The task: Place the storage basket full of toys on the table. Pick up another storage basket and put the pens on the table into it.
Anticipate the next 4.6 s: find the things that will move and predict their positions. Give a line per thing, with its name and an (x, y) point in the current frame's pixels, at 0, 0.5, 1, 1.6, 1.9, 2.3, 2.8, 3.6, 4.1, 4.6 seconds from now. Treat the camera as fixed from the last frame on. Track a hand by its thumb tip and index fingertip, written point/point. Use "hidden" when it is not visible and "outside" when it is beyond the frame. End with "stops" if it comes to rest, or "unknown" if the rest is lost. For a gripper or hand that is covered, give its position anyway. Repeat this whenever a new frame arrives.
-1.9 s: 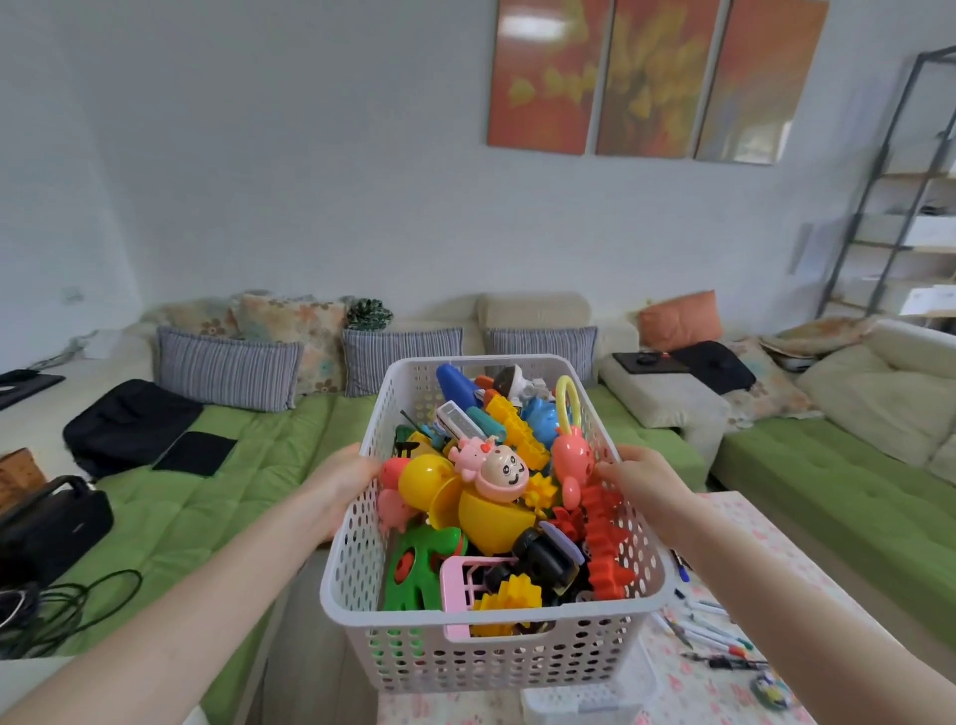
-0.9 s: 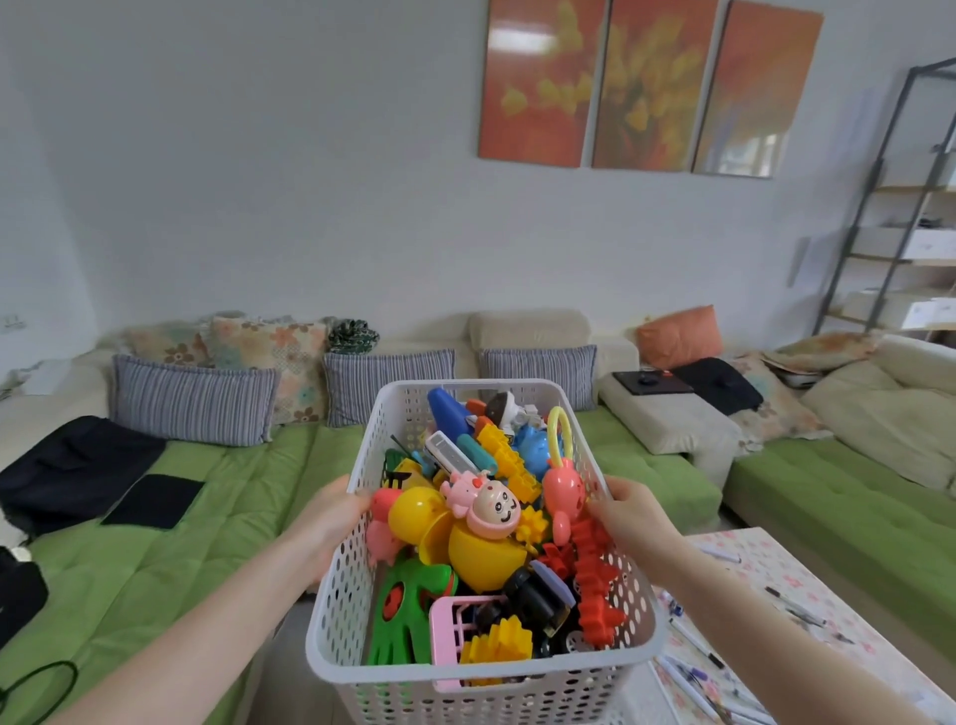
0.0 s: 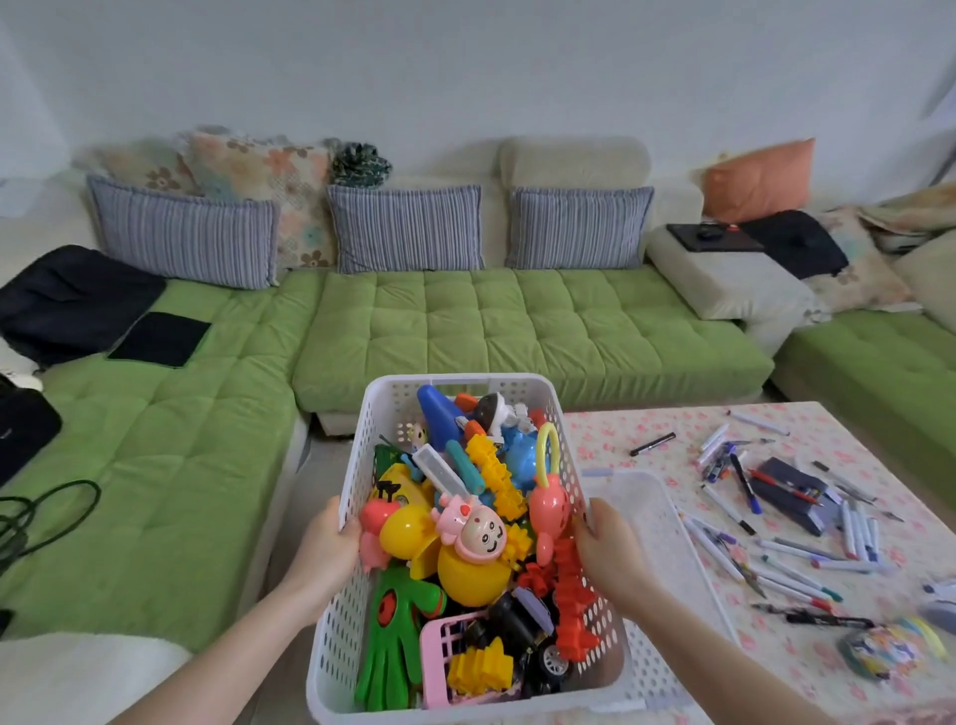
white basket full of toys: (466, 546) (469, 604) (462, 611) (466, 619) (467, 612) (469, 580) stops
left hand: (356, 509)/(363, 494) (386, 575)/(388, 564) (386, 586)/(385, 573) (392, 599)/(386, 587) (400, 579)/(384, 558) (435, 485)/(421, 464) (518, 385)/(483, 361) (684, 391)/(630, 376) (659, 428)/(614, 420) (634, 522)/(598, 516)
right hand: (582, 516)/(572, 531) (557, 579)/(551, 594) (550, 600)/(540, 591) (545, 597)/(536, 597) (554, 585)/(551, 571) (595, 519)/(596, 500) (687, 426)/(683, 405) (863, 410)/(838, 393) (828, 444)/(831, 451) (770, 501)/(762, 499)

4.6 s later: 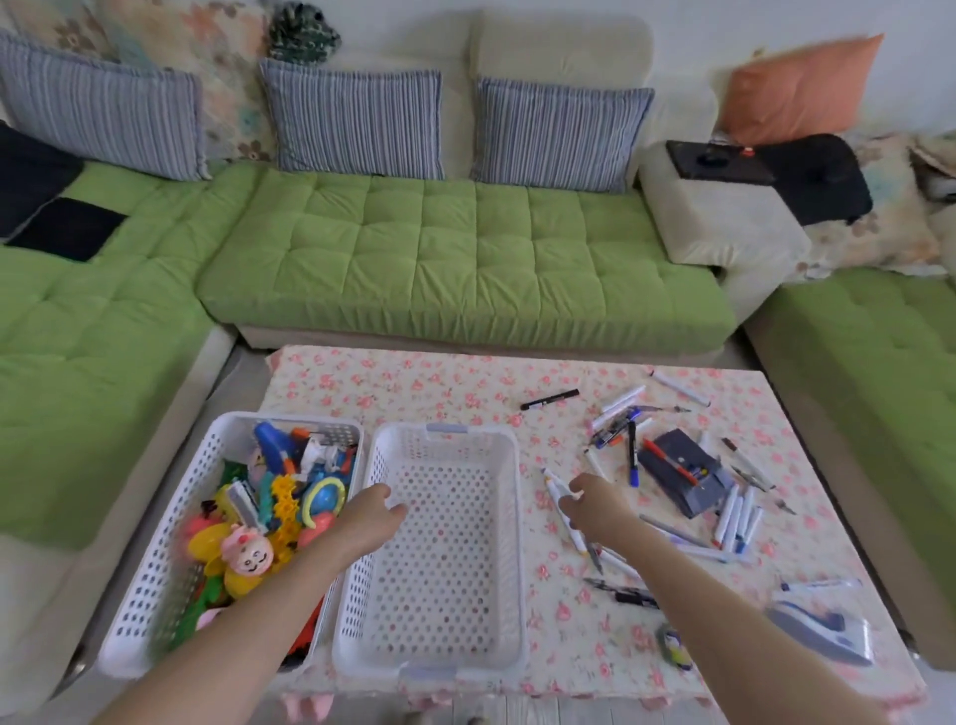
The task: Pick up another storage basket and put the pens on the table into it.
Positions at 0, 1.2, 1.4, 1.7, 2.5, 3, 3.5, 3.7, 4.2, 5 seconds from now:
white perforated basket with grey handles: (436, 550) (479, 483) (496, 451) (519, 412) (494, 429) (495, 430) (498, 429) (495, 427) (492, 423) (500, 374)
bunch of yellow- and purple-tipped markers and a grey pen: (566, 508) (566, 508) (566, 508) (566, 508) (566, 508) (572, 507) (567, 448) (516, 474) (538, 410) (538, 410)
left hand: (403, 499)/(383, 484) (418, 467)/(378, 451) (423, 432)/(423, 393) (451, 382)/(455, 343) (455, 404)/(457, 374) (462, 407)/(463, 378) (465, 409)/(461, 377) (466, 408)/(461, 377) (463, 406)/(459, 375) (475, 354)/(470, 327)
right hand: (564, 495)/(570, 489) (576, 512)/(575, 509) (595, 495)/(588, 486) (618, 465)/(617, 457) (567, 504)/(573, 487) (560, 506)/(567, 507) (563, 435)/(562, 435) (513, 463)/(510, 460) (504, 462)/(515, 461) (544, 399)/(546, 405)

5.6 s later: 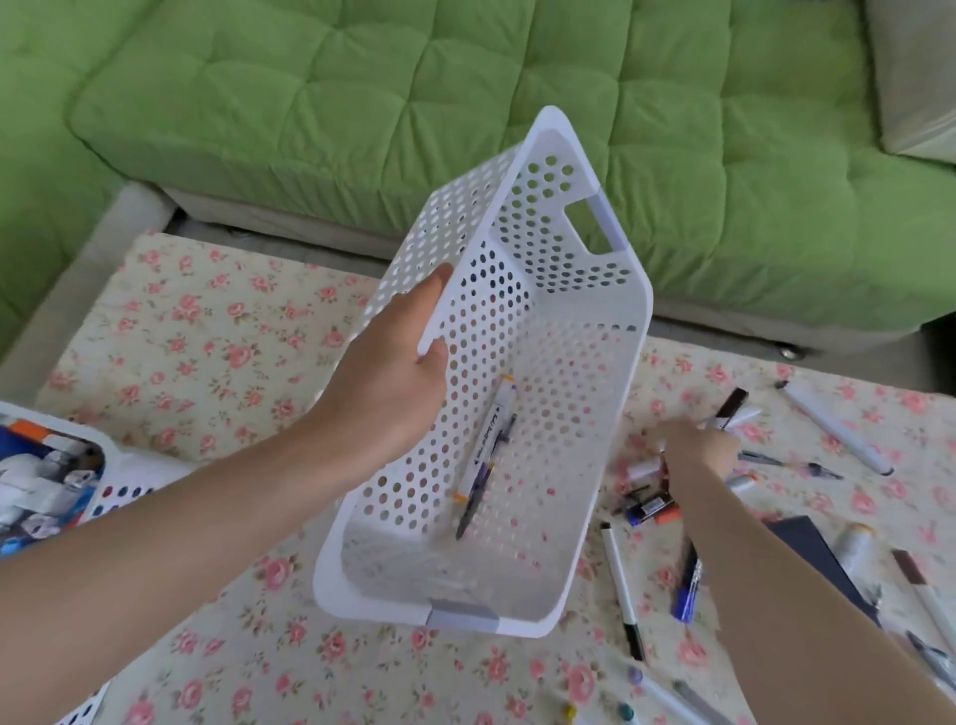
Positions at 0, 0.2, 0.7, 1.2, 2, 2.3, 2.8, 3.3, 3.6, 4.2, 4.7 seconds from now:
white perforated basket with grey handles: (500, 389) (531, 394) (543, 394) (539, 392) (551, 404) (558, 408) (588, 396) (590, 384) (584, 390) (583, 466) (533, 559)
black marker bunched with a white marker: (717, 423) (705, 439) (682, 434) (690, 433) (526, 481) stops
bunch of blue, white and orange markers: (665, 516) (665, 516) (665, 516) (665, 516) (665, 516) (665, 516) (695, 513) (661, 523) (667, 522) (560, 501) (475, 527)
left hand: (440, 329)/(452, 243) (479, 334)/(493, 251) (497, 340)/(511, 264) (493, 338)/(504, 264) (511, 363)/(528, 281) (517, 367)/(540, 287) (553, 349)/(573, 271) (554, 339)/(571, 262) (554, 338)/(569, 264) (537, 404)/(559, 314) (488, 492)/(516, 396)
right hand: (672, 429)/(674, 438) (669, 436)/(669, 468) (645, 442)/(662, 468) (659, 446)/(664, 463) (637, 482)/(618, 485) (613, 587)/(629, 589) (686, 507)/(700, 521) (660, 521)/(673, 525) (662, 517)/(669, 524) (547, 508)/(572, 517) (649, 598)/(630, 624)

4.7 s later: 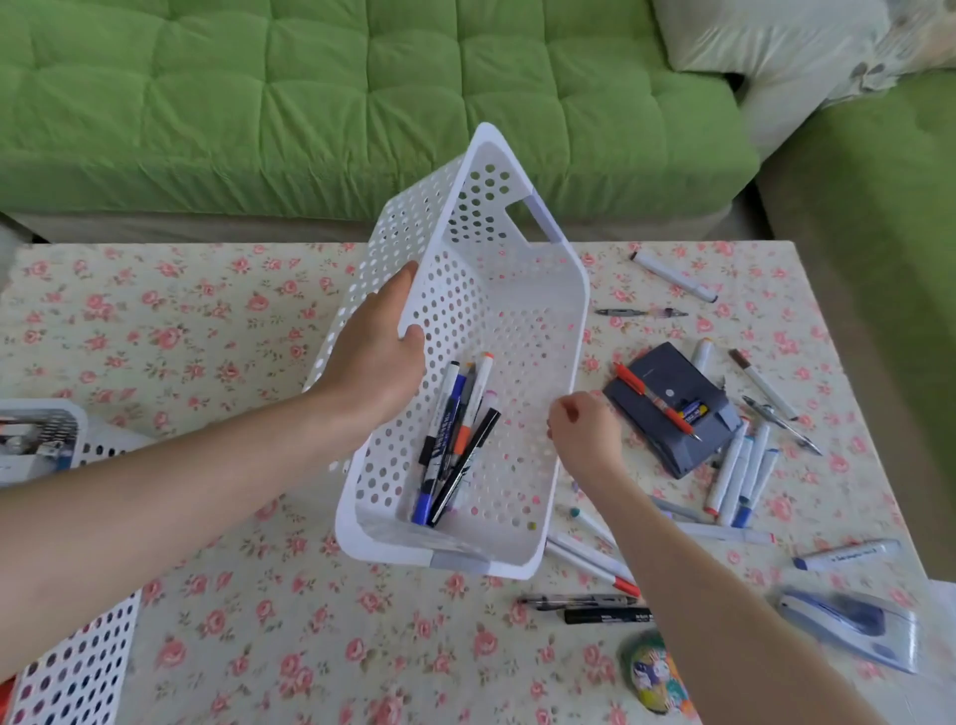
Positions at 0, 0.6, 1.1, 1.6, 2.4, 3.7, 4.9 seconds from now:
white perforated basket with grey handles: (460, 362) (472, 510) (466, 523) (465, 518) (490, 482) (550, 419) (574, 401)
bunch of black pens and red- and yellow-tipped markers: (590, 586) (590, 586) (587, 569) (586, 553) (528, 548) (643, 518) (643, 518)
bunch of teal, lilac and grey markers: (669, 511) (669, 511) (669, 511) (669, 511) (669, 511) (648, 510) (717, 467)
left hand: (415, 318)/(418, 251) (419, 479)/(419, 397) (404, 495)/(411, 417) (406, 488)/(409, 409) (438, 464)/(428, 385) (504, 397)/(493, 325) (529, 382)/(518, 312)
right hand: (561, 404)/(551, 424) (596, 639)/(587, 559) (586, 586)/(602, 543) (600, 568)/(592, 545) (505, 512)/(501, 524) (628, 517)/(634, 485) (693, 475)/(698, 482)

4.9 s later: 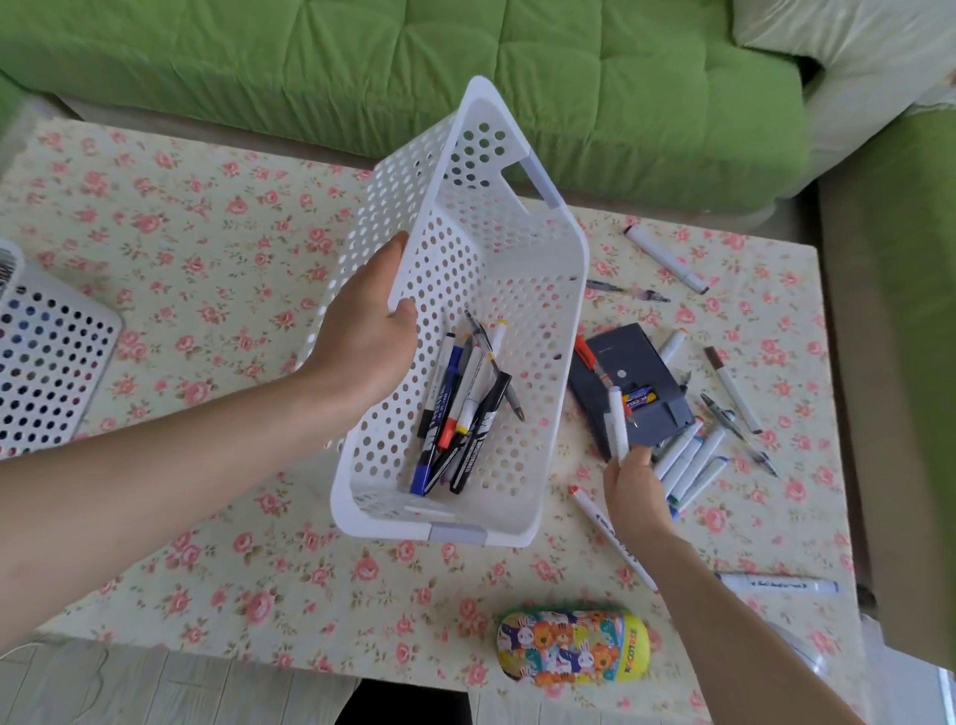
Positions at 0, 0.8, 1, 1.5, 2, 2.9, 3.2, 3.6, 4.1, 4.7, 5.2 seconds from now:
white perforated basket with grey handles: (456, 326) (485, 354) (479, 353) (474, 348) (474, 345) (464, 393) (459, 389) (467, 384) (492, 363) (474, 313) (499, 275)
bunch of teal, lilac and grey markers: (618, 441) (448, 449) (437, 440) (437, 440) (437, 440) (437, 440) (437, 440) (437, 440) hidden hidden hidden
white marker with red ends: (609, 535) (609, 535) (607, 526) (602, 505) (519, 428) (529, 353) stops
colourful cartoon pencil case: (572, 646) (572, 646) (572, 646) (572, 646) (572, 646) (567, 642) (551, 595) (588, 486) (432, 433) (485, 388) (485, 388)
red pen: (593, 363) (593, 363) (593, 363) (593, 363) (593, 363) (593, 363) (593, 363) (593, 363) (593, 363) (604, 380) (643, 346)
left hand: (404, 292)/(412, 220) (437, 313)/(444, 241) (432, 315)/(439, 243) (432, 318)/(440, 246) (433, 311)/(437, 239) (418, 352)/(426, 275) (414, 347)/(422, 268) (420, 343)/(425, 266) (437, 324)/(444, 251) (419, 267)/(424, 203) (448, 235)/(447, 174)
right hand: (614, 457)/(615, 464) (456, 421)/(468, 427) (583, 415)/(571, 418) (607, 511)/(611, 501) (514, 412)/(525, 431) (548, 678)/(524, 579) (537, 621)/(545, 554) (571, 444)/(609, 458) (447, 393)/(474, 406) (628, 391)/(627, 394) (639, 358)/(625, 374)

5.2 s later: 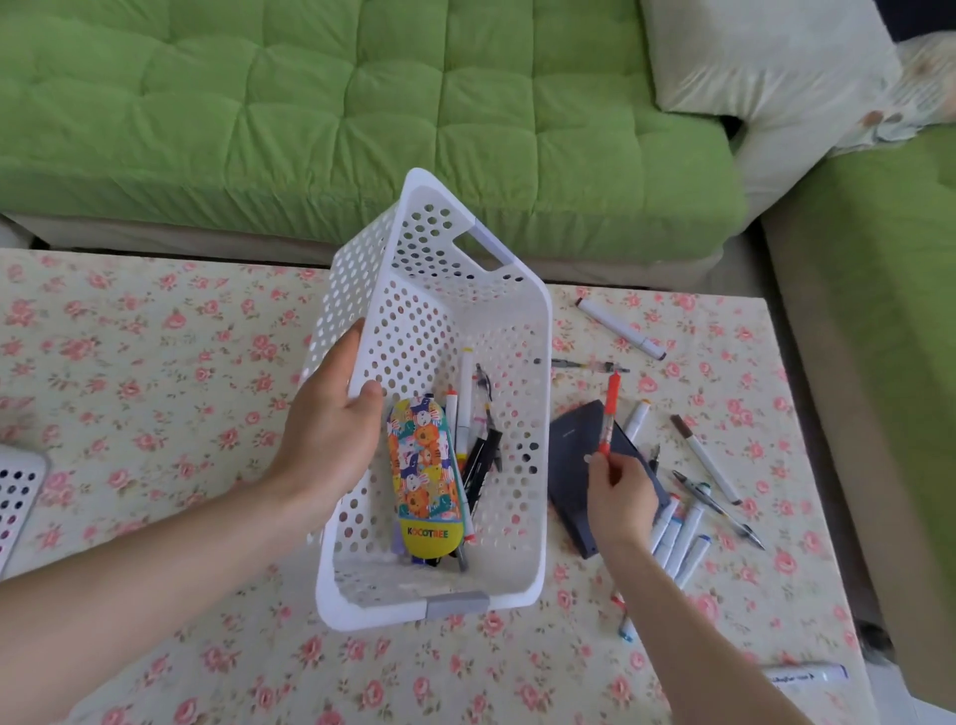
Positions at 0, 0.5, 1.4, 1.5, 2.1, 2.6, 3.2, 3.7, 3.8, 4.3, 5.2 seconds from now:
white perforated basket with grey handles: (433, 404) (465, 396) (455, 394) (456, 394) (442, 396) (422, 392) (456, 442) (525, 376) (530, 364) (531, 354) (479, 398)
red pen: (608, 423) (503, 473) stops
dark grey calculator: (590, 471) (590, 471) (603, 481) (605, 482) (567, 326) (442, 341) (493, 340) stops
orange-tipped white marker bunched with a clear pen: (638, 422) (638, 422) (638, 422) (638, 422) (638, 422) (638, 422) (638, 422) (639, 440) (636, 437) (635, 430) (494, 427)
left hand: (372, 373)/(368, 306) (406, 366)/(405, 297) (397, 366)/(390, 304) (397, 367)/(392, 303) (381, 366)/(373, 303) (353, 369)/(345, 308) (385, 394)/(394, 325) (451, 362)/(449, 295) (458, 350)/(454, 283) (470, 320)/(467, 258) (409, 341)/(420, 264)
right hand: (602, 449)/(590, 467) (605, 455)/(595, 482) (603, 452)/(609, 467) (607, 460)/(610, 466) (601, 333)/(603, 328) (448, 383)/(446, 371) (626, 444)/(619, 462) (624, 451)/(643, 484) (622, 450)/(632, 475) (608, 447)/(624, 459) (558, 402)/(552, 384)

